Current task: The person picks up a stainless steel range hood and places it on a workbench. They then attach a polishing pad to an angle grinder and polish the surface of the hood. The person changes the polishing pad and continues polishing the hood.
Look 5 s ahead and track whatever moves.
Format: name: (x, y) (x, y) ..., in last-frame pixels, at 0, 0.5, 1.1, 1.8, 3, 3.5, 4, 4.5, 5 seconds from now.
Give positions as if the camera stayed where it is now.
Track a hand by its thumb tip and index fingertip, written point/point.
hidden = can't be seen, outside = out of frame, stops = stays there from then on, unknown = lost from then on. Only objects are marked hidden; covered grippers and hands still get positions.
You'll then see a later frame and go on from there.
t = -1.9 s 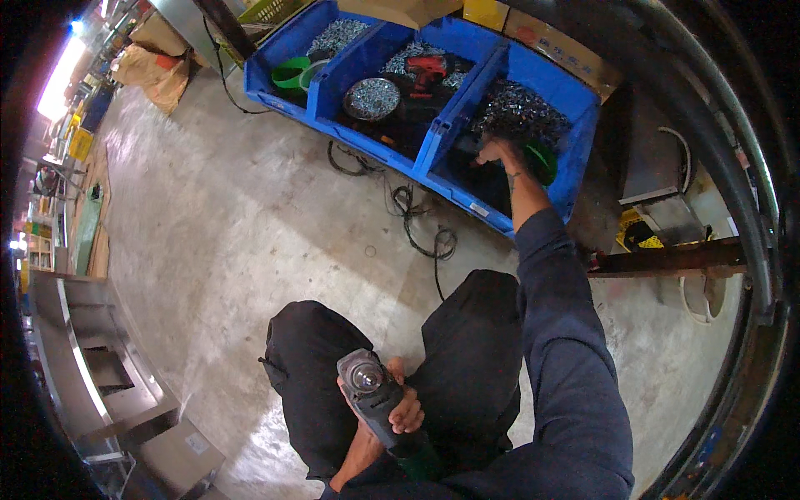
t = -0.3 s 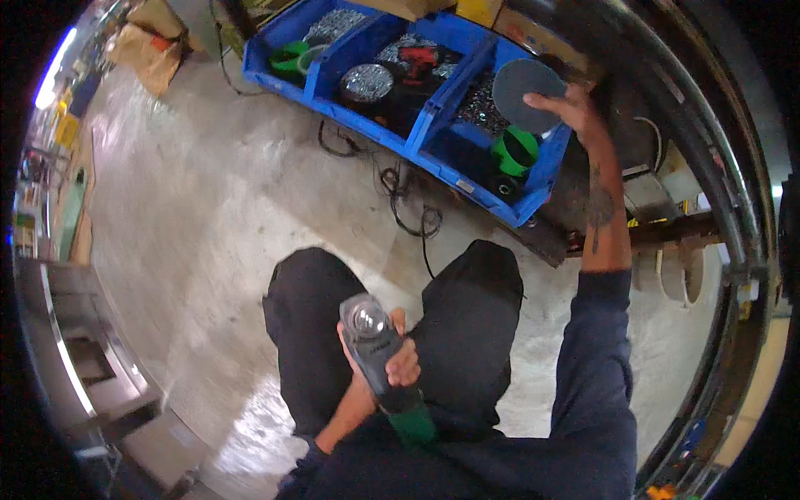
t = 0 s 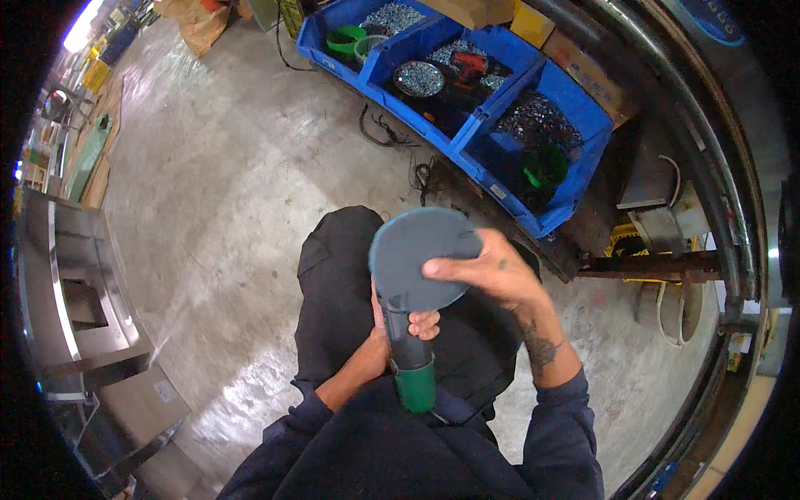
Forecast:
blue and grey polishing disc: (424, 259) (404, 263) (411, 253) (411, 254) (421, 257) stops
left hand: (381, 280)/(421, 298) (393, 283)/(418, 300) (380, 273)/(413, 296) (378, 273)/(418, 292) (386, 269)/(425, 292) stops
right hand: (429, 270)/(424, 243) (404, 268)/(412, 235) (412, 266)/(441, 246) (487, 234)/(483, 226) (427, 275)/(415, 255) (431, 269)/(426, 249) (434, 264)/(445, 261) (443, 249)/(463, 254) (435, 275)/(435, 254)

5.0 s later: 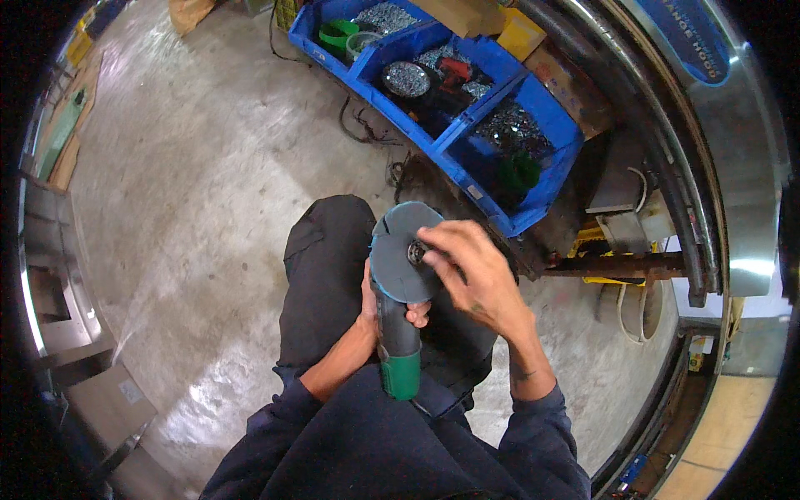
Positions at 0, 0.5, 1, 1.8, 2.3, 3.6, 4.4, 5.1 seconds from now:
green and black angle grinder: (399, 335) (415, 317) (422, 316) (424, 326) (426, 328) (727, 193) hidden hidden
blue and grey polishing disc: (410, 251) (454, 259) (462, 262) (468, 293) (471, 289) (633, 6) hidden hidden
left hand: (367, 256)/(417, 276) (388, 259)/(434, 256) (403, 264)/(437, 241) (411, 276)/(443, 265) (408, 271)/(439, 273) unknown
right hand: (430, 261)/(431, 241) (459, 268)/(463, 254) (468, 250)/(471, 253) (462, 237)/(461, 247) (490, 207)/(475, 256) (679, 421)/(748, 198) unknown

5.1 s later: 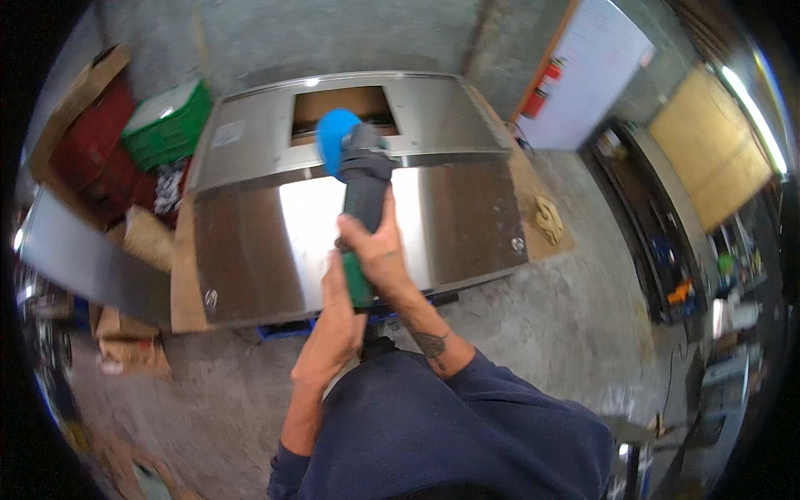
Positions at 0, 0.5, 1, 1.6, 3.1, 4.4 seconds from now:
green and black angle grinder: (362, 206) (352, 116) (317, 51) (269, 77) (246, 84) (315, 73)
blue and grey polishing disc: (339, 142) (330, 72) (284, 52) (247, 92) (228, 96) (291, 83)
left hand: (358, 309)/(333, 254) (285, 332)/(279, 309) (207, 362)/(216, 363) (243, 315)/(233, 323) (242, 312)/(232, 323) (307, 294)/(295, 315)
right hand: (342, 218)/(376, 184) (343, 102)/(351, 109) (302, 38)/(309, 55) (254, 76)/(266, 82) (230, 85)/(239, 88) (297, 71)/(303, 78)

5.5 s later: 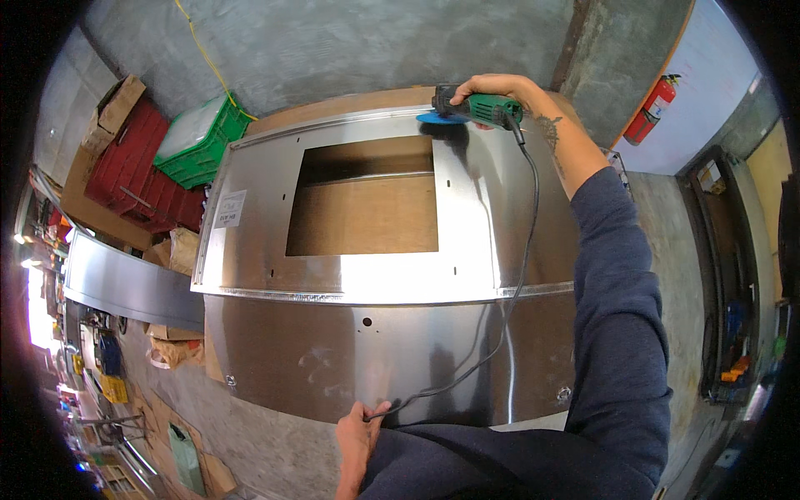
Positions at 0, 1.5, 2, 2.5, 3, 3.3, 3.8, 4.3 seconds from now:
green and black angle grinder: (479, 107) (404, 157) (236, 263) (234, 261) stops
blue and grey polishing disc: (441, 119) (346, 125) (202, 247) (206, 249) stops
left hand: (390, 406)/(366, 423) (305, 386)/(302, 401) (307, 378)/(301, 390) (305, 380)/(302, 392) (305, 379)/(302, 391) (304, 390)/(311, 403) (317, 388)/(315, 399) (317, 389)/(316, 399)
right hand: (452, 101)/(466, 112) (394, 185)/(413, 127) (243, 285)/(230, 238) (242, 282)/(230, 238) (243, 279)/(232, 237) (240, 279)/(229, 236) (244, 270)/(226, 233) (246, 275)/(227, 239)

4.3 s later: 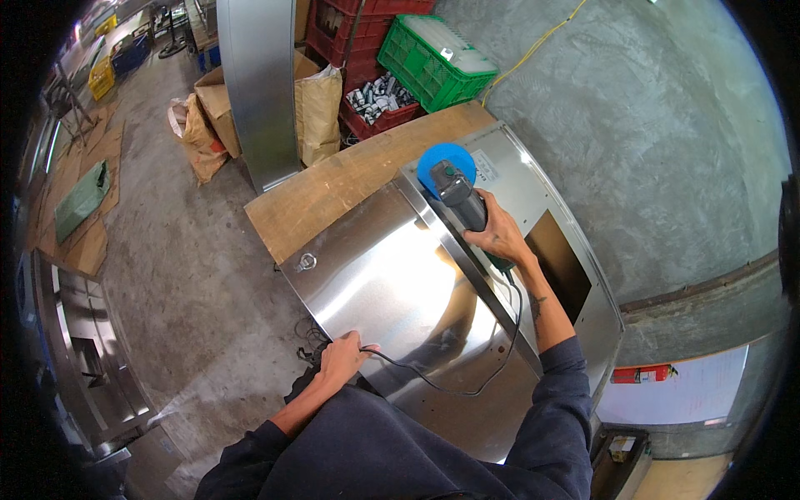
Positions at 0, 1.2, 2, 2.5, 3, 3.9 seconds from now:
green and black angle grinder: (469, 210) (492, 254) (560, 357) (580, 398) (588, 415) (571, 476)
blue and grey polishing disc: (446, 170) (474, 213) (558, 335) (579, 378) (588, 395) (609, 447)
left hand: (380, 348)/(355, 350) (383, 375)/(360, 377) (435, 435)/(412, 439) (463, 445)/(437, 445) (475, 452)/(451, 451) outside/(536, 488)
right hand: (469, 235)/(477, 192) (492, 280)/(502, 236) (558, 380)/(570, 346) (575, 416)/(587, 388) (582, 431)/(595, 405) (567, 474)/(573, 461)

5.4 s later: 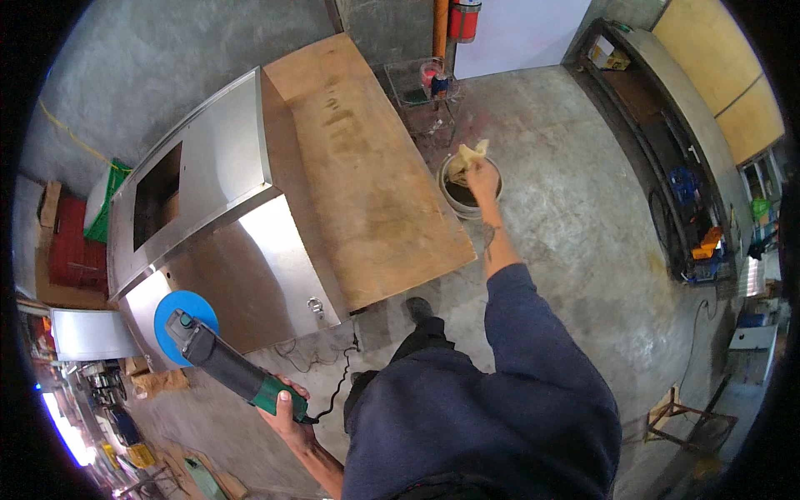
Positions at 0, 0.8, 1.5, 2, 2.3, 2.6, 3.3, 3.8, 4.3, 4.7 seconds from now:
green and black angle grinder: (235, 369) (245, 447) outside outside (268, 496) (267, 496) (268, 497) (268, 496) (264, 492) (262, 499)
blue and grey polishing disc: (185, 327) (188, 425) outside outside outside outside outside outside (227, 497) (223, 499)
left hand: (285, 392)/(265, 371) (304, 471)/(291, 444) outside/(257, 499) outside outside/(251, 499) outside/(250, 495) outside/(252, 499) outside/(251, 498) outside/(242, 496) outside/(238, 494)
right hand: (474, 162)/(472, 158) (263, 476)/(248, 454) outside/(260, 487) (285, 497)/(279, 478) (286, 491)/(275, 468) (287, 491)/(274, 466) (287, 492)/(273, 470) (288, 485)/(273, 466) (290, 478)/(274, 464) (267, 477)/(248, 464)

